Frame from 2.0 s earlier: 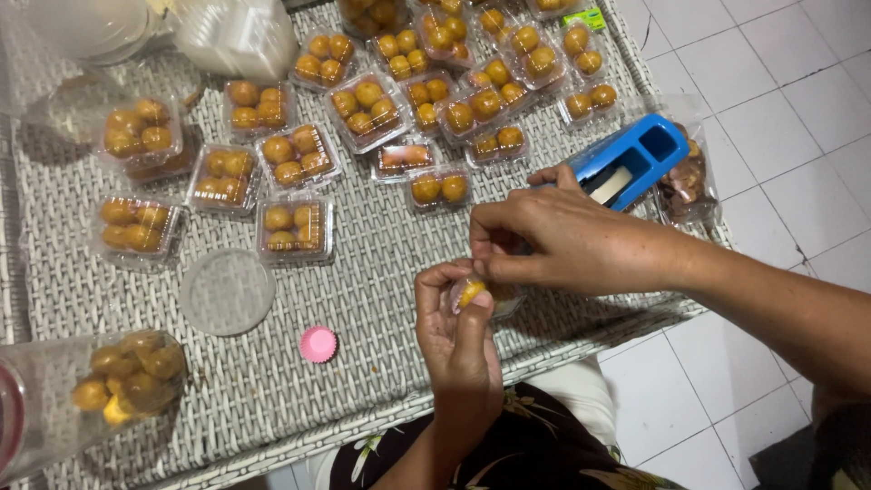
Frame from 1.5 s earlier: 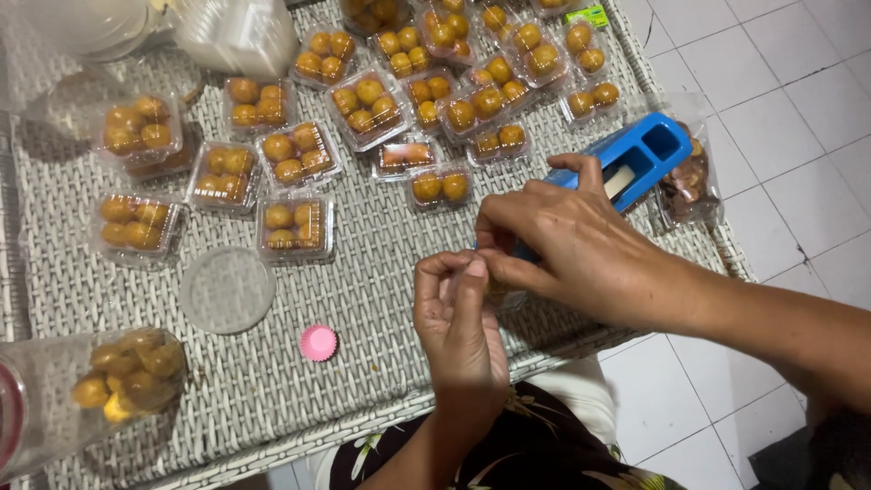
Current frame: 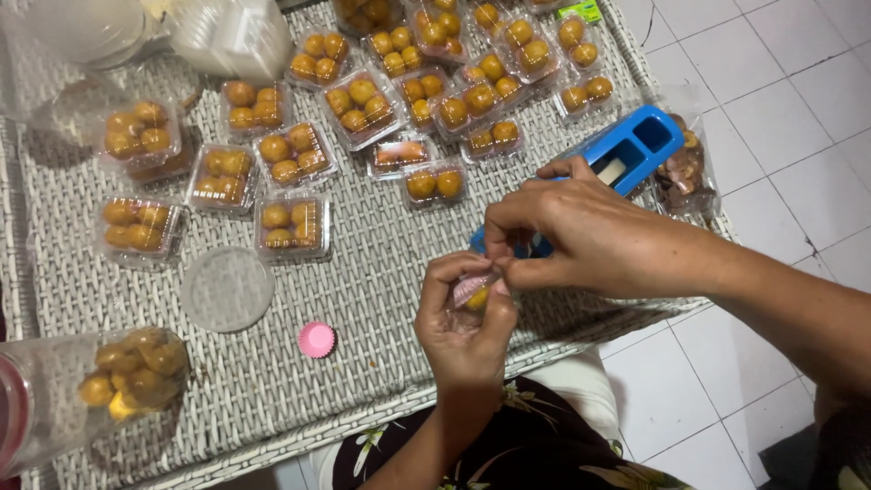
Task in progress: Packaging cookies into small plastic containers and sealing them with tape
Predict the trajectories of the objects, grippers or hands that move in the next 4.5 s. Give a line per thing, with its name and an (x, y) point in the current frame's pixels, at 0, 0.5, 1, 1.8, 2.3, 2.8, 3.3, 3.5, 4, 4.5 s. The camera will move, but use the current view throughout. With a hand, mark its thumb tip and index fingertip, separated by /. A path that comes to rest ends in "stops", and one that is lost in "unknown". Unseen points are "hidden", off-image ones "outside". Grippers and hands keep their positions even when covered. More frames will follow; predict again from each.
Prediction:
small clear plastic container with two cookies: (472, 293) (471, 287) (481, 283) (493, 283) (452, 281) (447, 281) (447, 278) (447, 277) (452, 279) (456, 282)
left hand: (501, 289)/(490, 270) (493, 279)/(485, 276) (489, 276)/(480, 273) (478, 268)/(462, 265) (416, 274)/(403, 271) (412, 274)/(396, 273) (414, 272)/(397, 270) (414, 274)/(397, 272) (413, 269)/(404, 265) (438, 273)/(439, 255)
right hand: (496, 280)/(511, 277) (496, 275)/(513, 275) (500, 261)/(504, 266) (515, 243)/(512, 249) (462, 243)/(478, 257) (463, 246)/(464, 258) (467, 247)/(459, 249) (460, 247)/(470, 263) (457, 247)/(481, 258) (464, 261)/(472, 258)

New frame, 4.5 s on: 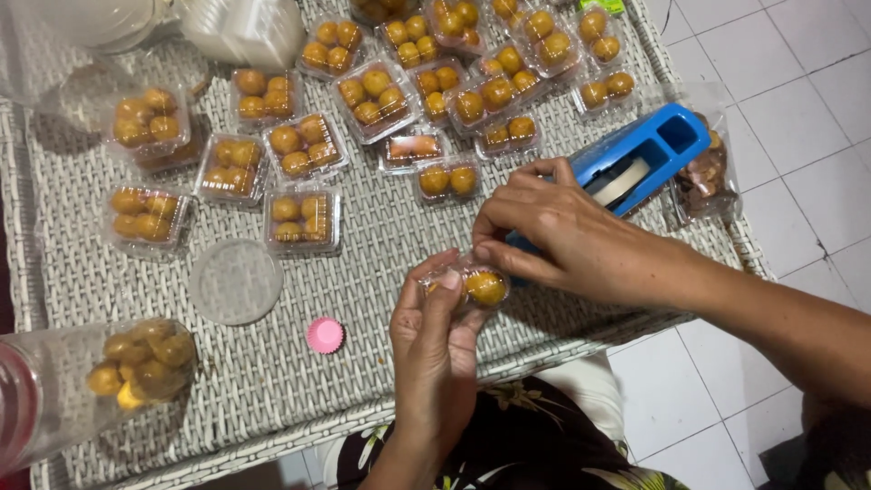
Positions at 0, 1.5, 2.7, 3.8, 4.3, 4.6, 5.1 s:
small clear plastic container with two cookies: (471, 284) (468, 305) (486, 308) (499, 301) (505, 295) stops
left hand: (454, 275)/(453, 256) (459, 290)/(457, 296) (458, 292)/(465, 306) (465, 289)/(461, 302) (473, 289)/(468, 299) (465, 293)/(460, 302) (466, 289)/(461, 299)
right hand: (480, 264)/(488, 260) (462, 286)/(464, 275) (483, 282)/(504, 286) (503, 247)/(509, 261) (501, 256)/(526, 269) (502, 253)/(515, 266) (503, 264)/(521, 265)

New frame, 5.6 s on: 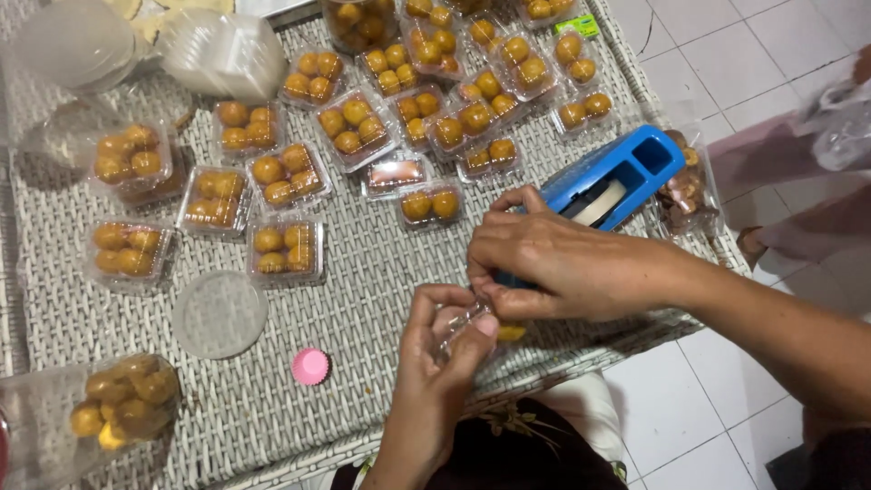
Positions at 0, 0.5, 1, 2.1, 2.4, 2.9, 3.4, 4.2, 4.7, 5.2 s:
small clear plastic container with two cookies: (479, 327) (492, 329) (488, 328) (482, 345) (479, 353) (478, 346) (472, 342) (446, 394) (446, 386) (428, 380)
left hand: (490, 321)/(474, 305) (485, 307)/(488, 296) (477, 297)/(484, 300) (459, 329)/(465, 333) (457, 337)/(460, 340) (456, 326)/(463, 330) (453, 324)/(458, 327) (431, 384)/(440, 371) (428, 373)/(434, 359) (415, 364)/(425, 357)
right hand: (477, 310)/(499, 302) (500, 272)/(498, 274) (504, 270)/(508, 276) (496, 283)/(505, 276) (501, 287)/(518, 283) (499, 269)/(505, 265) (490, 283)/(512, 279) (468, 364)/(494, 385) (471, 366)/(485, 375) (451, 354)/(467, 369)

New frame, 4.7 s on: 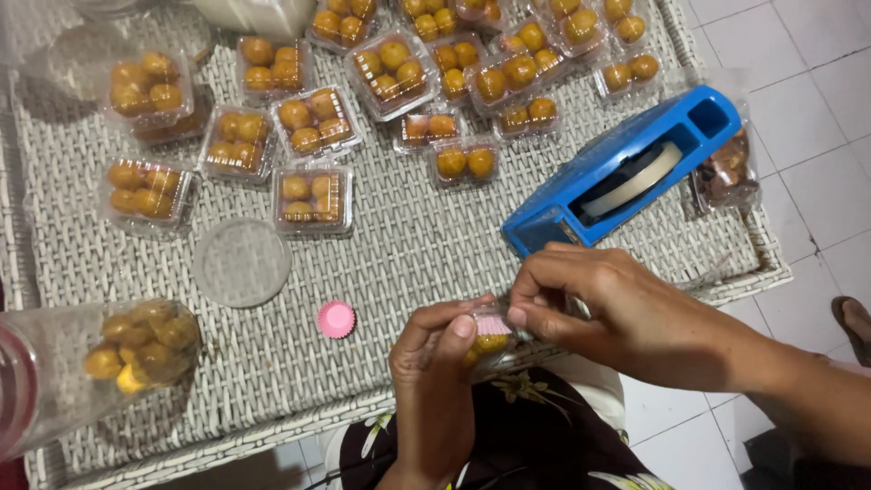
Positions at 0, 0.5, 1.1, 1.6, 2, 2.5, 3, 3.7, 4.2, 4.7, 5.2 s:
small clear plastic container with two cookies: (486, 339) (469, 332) (461, 332) (456, 330) (445, 318) (441, 317) (434, 319) (438, 324) (443, 328) (437, 317) (433, 309)
left hand: (468, 326)/(473, 313) (452, 317)/(462, 311) (438, 318)/(446, 311) (432, 310)/(440, 305) (420, 297)/(434, 293) (418, 300)/(426, 295) (403, 292)/(417, 288) (414, 300)/(422, 295) (436, 277)/(437, 275) (407, 278)/(420, 282) (397, 277)/(409, 282)
right hand: (515, 320)/(526, 331) (501, 304)/(513, 322) (481, 302)/(502, 308) (476, 293)/(492, 290) (471, 285)/(484, 283) (465, 285)/(460, 265) (467, 278)/(469, 264) (447, 291)/(457, 285) (447, 284)/(454, 285) (461, 263)/(458, 263) (460, 265)/(451, 273)

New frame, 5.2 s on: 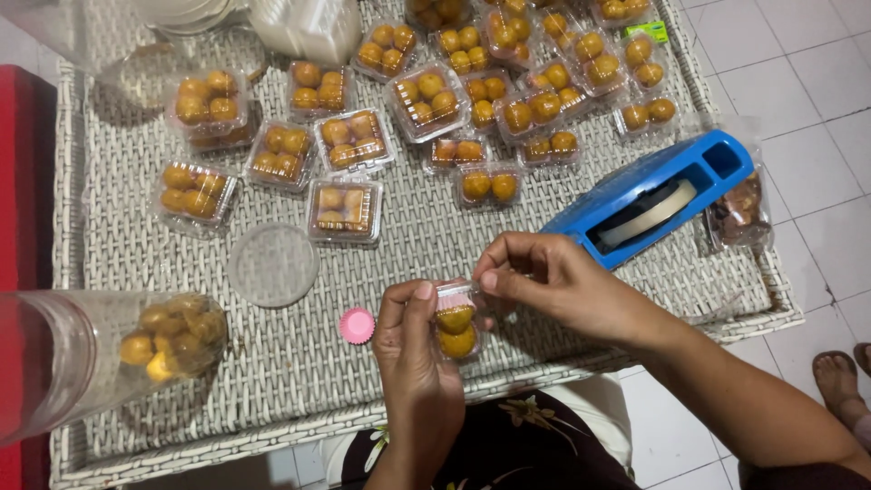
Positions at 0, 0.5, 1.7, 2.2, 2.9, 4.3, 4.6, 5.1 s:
small clear plastic container with two cookies: (456, 323) (454, 321) (455, 328) (459, 334) (454, 344) (444, 325) (441, 329) (429, 301)
left hand: (423, 290)/(434, 295) (415, 292)/(430, 294) (434, 296)/(430, 288) (435, 304)/(434, 293) (451, 320)/(436, 295) (432, 324)/(420, 310) (442, 335)/(425, 318) (418, 312)/(402, 286)
right hand: (485, 282)/(475, 289) (466, 282)/(468, 287) (472, 272)/(480, 284) (474, 279)/(485, 291) (474, 307)/(471, 301) (455, 274)/(456, 292) (455, 282)/(457, 295) (463, 268)/(461, 280)

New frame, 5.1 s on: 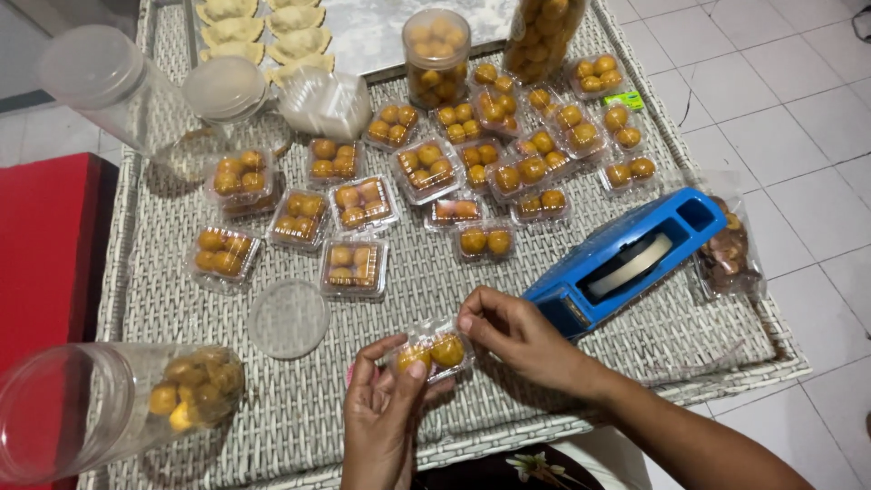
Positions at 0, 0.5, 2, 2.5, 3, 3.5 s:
small clear plastic container with two cookies: (431, 354) (426, 337) (435, 357) (479, 243) (518, 102) (625, 120)
left hand: (420, 365)/(407, 340) (416, 360)/(391, 315) (436, 380)/(412, 329) (307, 468)/(287, 435) (296, 449)/(286, 422) (320, 414)/(318, 391)
right hand: (461, 322)/(461, 333) (460, 310)/(460, 318) (440, 382)/(412, 333) (487, 279)/(465, 204) (531, 140)/(522, 55) (636, 137)/(649, 102)

